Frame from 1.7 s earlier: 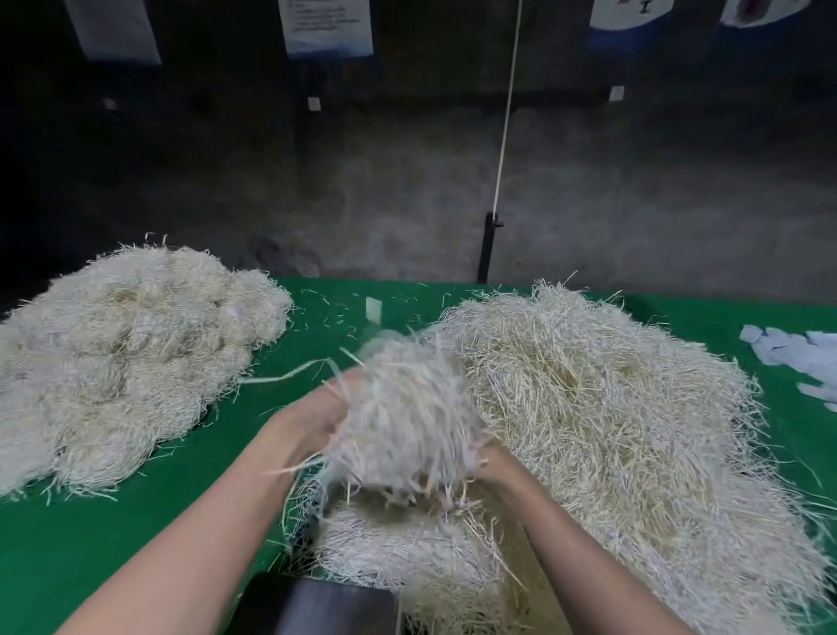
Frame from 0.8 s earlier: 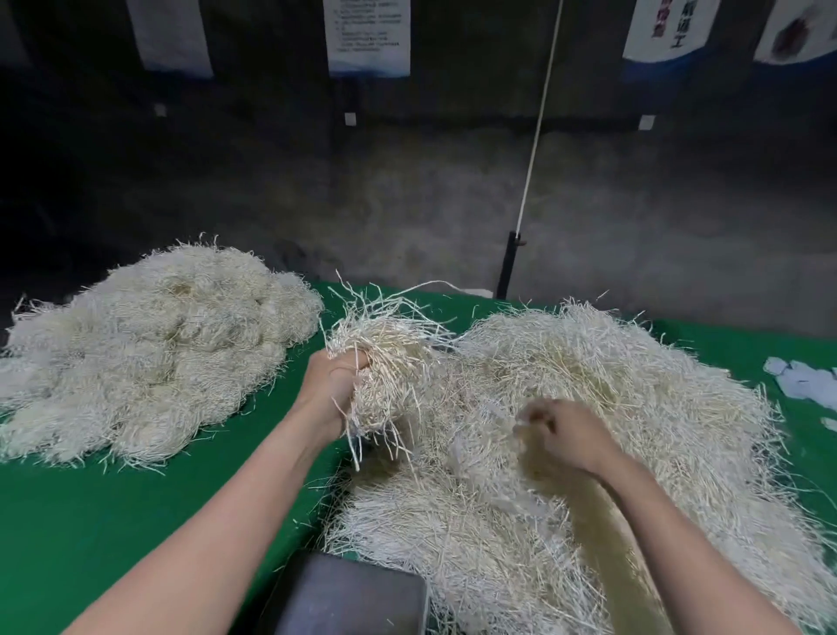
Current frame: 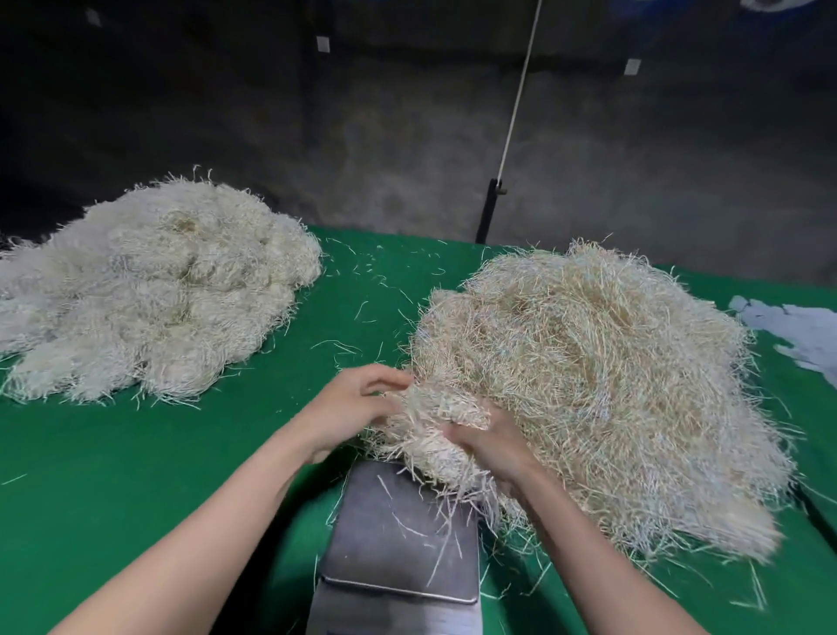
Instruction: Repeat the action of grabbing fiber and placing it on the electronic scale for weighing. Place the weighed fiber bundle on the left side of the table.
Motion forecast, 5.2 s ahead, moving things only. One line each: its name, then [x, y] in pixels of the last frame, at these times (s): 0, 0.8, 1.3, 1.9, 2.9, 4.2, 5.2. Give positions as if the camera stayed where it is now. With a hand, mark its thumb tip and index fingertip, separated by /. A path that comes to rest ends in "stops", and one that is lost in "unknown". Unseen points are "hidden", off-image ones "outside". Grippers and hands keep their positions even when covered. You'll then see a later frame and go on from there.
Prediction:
small bundle of pale fiber: [432, 432] [404, 506] [419, 521] [412, 516] [412, 516] [453, 418] [467, 386]
left hand: [408, 403]/[420, 374] [379, 458]/[365, 402] [406, 497]/[407, 456] [387, 450]/[376, 397] [393, 451]/[388, 403] [440, 354]/[460, 389] [427, 356]/[425, 364]
right hand: [437, 433]/[467, 391] [417, 512]/[429, 458] [431, 509]/[441, 467] [449, 493]/[458, 428] [450, 495]/[462, 431] [457, 351]/[450, 391] [510, 340]/[493, 342]

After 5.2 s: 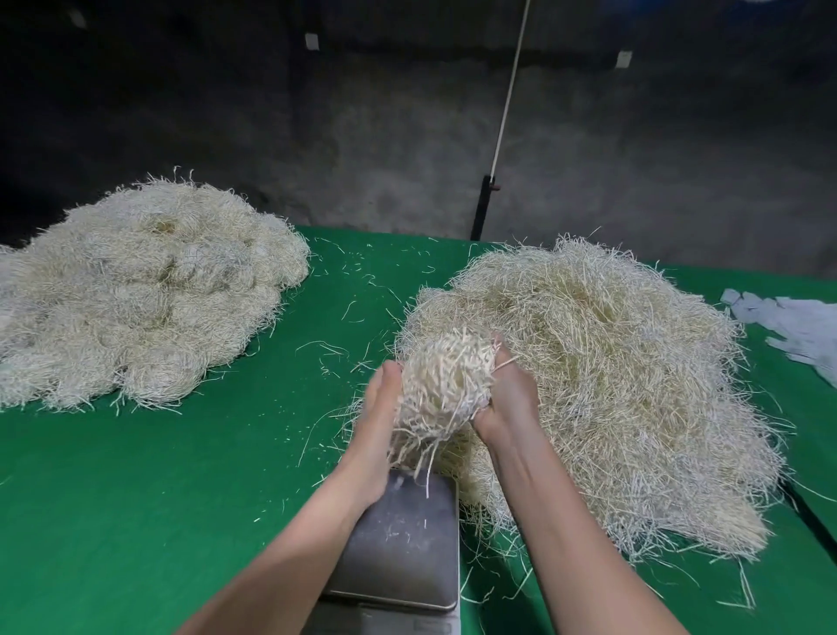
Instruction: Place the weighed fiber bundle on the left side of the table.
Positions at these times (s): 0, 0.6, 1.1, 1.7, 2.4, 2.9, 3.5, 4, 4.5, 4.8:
small bundle of pale fiber: [442, 388] [420, 409] [434, 428] [433, 415] [443, 409] [453, 425] [430, 453] [426, 424] [441, 436] [448, 419]
left hand: [396, 358]/[402, 365] [402, 354]/[424, 378] [418, 367]/[424, 383] [418, 335]/[435, 360] [426, 358]/[418, 374] [425, 358]/[442, 372] [436, 369]/[442, 381] [411, 375]/[434, 395] [414, 377]/[417, 404] [422, 354]/[426, 362]
right hand: [487, 338]/[470, 341] [426, 372]/[418, 398] [459, 373]/[450, 373] [451, 355]/[435, 385] [463, 362]/[456, 361] [469, 349]/[458, 381] [424, 382]/[414, 354] [437, 383]/[430, 398] [469, 387]/[456, 379] [469, 364]/[469, 373]

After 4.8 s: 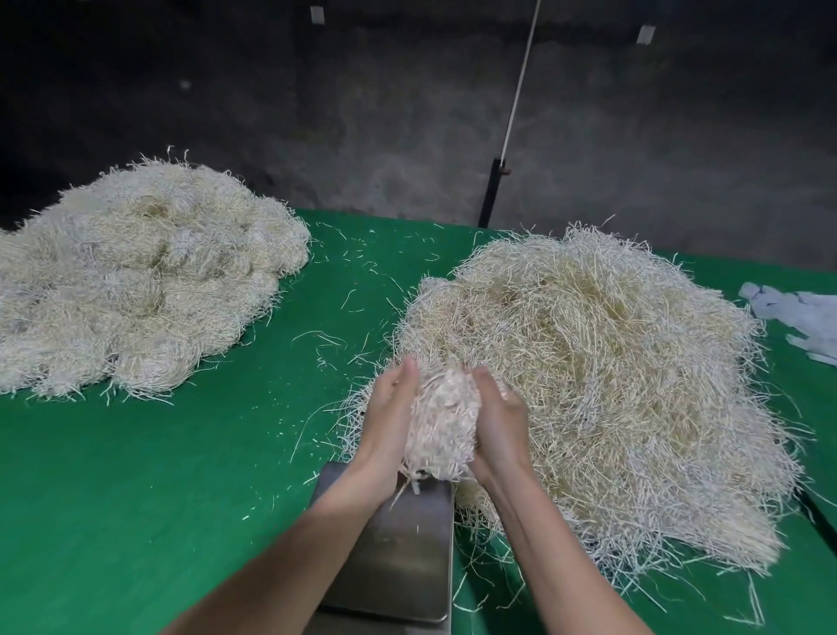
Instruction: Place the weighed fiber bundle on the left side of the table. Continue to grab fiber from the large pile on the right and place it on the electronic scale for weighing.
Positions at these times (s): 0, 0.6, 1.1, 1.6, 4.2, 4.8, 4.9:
small bundle of pale fiber: [442, 423] [420, 426] [433, 445] [441, 434] hidden hidden hidden
left hand: [415, 355]/[421, 360] [415, 353]/[430, 384] [438, 348]/[429, 360] [420, 375]/[439, 401] unknown
right hand: [466, 365]/[468, 372] [437, 378]/[430, 411] [442, 386]/[440, 382] [464, 395]/[439, 406] unknown

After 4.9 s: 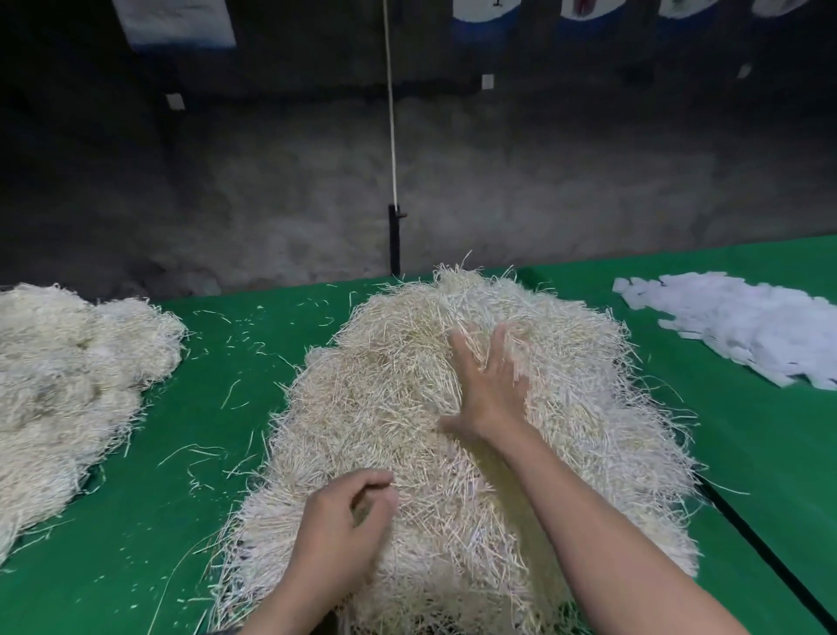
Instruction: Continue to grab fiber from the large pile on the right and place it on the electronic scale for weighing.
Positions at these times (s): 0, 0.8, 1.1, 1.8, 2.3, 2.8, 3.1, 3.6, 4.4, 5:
small bundle of pale fiber: hidden hidden [441, 338] [382, 349] [303, 377] [266, 388] [362, 426] [298, 382] [297, 360] [286, 371]
left hand: [396, 495]/[400, 478] [415, 432]/[368, 421] [394, 386]/[315, 328] [386, 343]/[385, 334] [301, 371]/[298, 354] [207, 333]/[230, 334] [395, 483]/[362, 412] [325, 370]/[317, 348] [293, 314]/[313, 318] [285, 388]/[275, 386]
right hand: [440, 422]/[457, 328] [411, 380]/[453, 300] [471, 325]/[479, 295] [371, 446]/[412, 404] [466, 442]/[473, 376] [386, 449]/[374, 395] [399, 378]/[380, 341] [462, 415]/[466, 369] [376, 432]/[395, 371] [479, 421]/[468, 407]

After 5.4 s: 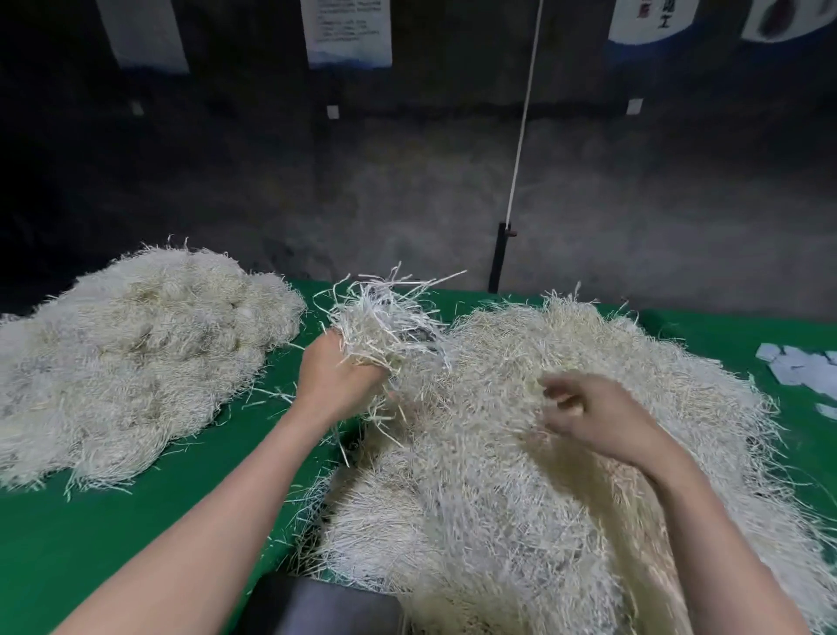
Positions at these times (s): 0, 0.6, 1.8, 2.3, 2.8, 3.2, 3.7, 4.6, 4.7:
small bundle of pale fiber: [379, 338] [255, 431] [235, 467] [337, 488] [272, 559] outside outside outside outside
left hand: [381, 371]/[372, 364] [260, 442]/[274, 402] [296, 461]/[327, 455] [232, 512]/[231, 474] [286, 463]/[307, 455] [253, 590]/[271, 559] [259, 604]/[287, 582] [224, 558]/[240, 552] [226, 560]/[242, 553]
right hand: [526, 414]/[531, 369] [207, 487]/[320, 383] [212, 534]/[313, 376] [366, 501]/[421, 439] [289, 582]/[316, 471] outside/[351, 596] outside/[368, 588] [379, 626]/[370, 577] [379, 624]/[370, 576]

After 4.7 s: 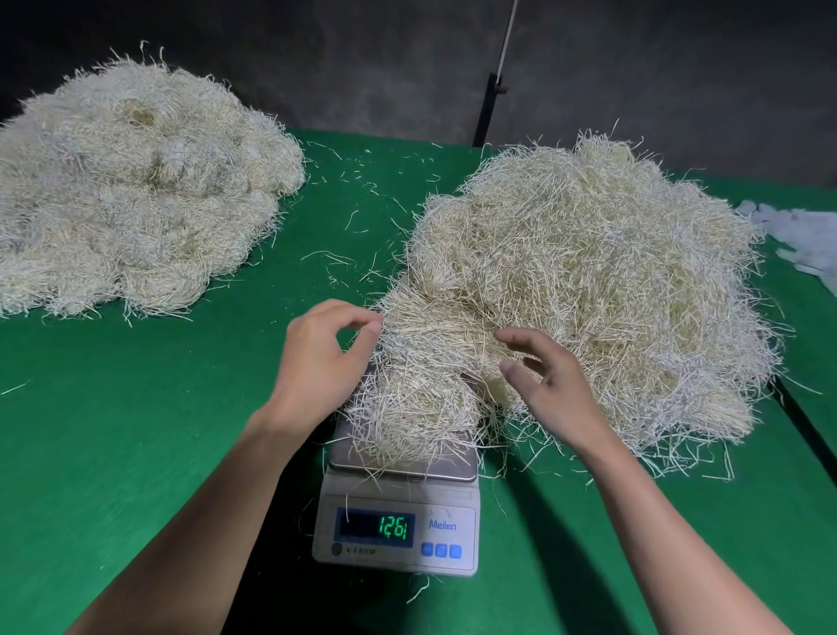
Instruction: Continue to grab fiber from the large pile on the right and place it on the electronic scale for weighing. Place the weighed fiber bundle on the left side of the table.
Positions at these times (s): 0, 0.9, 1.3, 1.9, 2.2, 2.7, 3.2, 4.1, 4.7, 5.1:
small bundle of pale fiber: [412, 416] [412, 416] [410, 413] [416, 288] [458, 287] [473, 287] [452, 306] [449, 294] [450, 280] [442, 273]
left hand: [372, 321]/[383, 317] [377, 326]/[390, 323] [391, 381]/[358, 345] [390, 219]/[412, 241] [427, 219]/[472, 236] [482, 232]/[467, 239] [433, 250]/[454, 280] [431, 220]/[434, 221] [420, 236]/[429, 260] [430, 214]/[450, 252]
right hand: [497, 361]/[491, 330] [487, 357]/[480, 331] [400, 408]/[410, 324] [381, 323]/[412, 239] [445, 229]/[460, 182] [495, 218]/[484, 215] [463, 266]/[455, 299] [451, 260]/[430, 272] [483, 252]/[460, 261] [459, 234]/[440, 261]

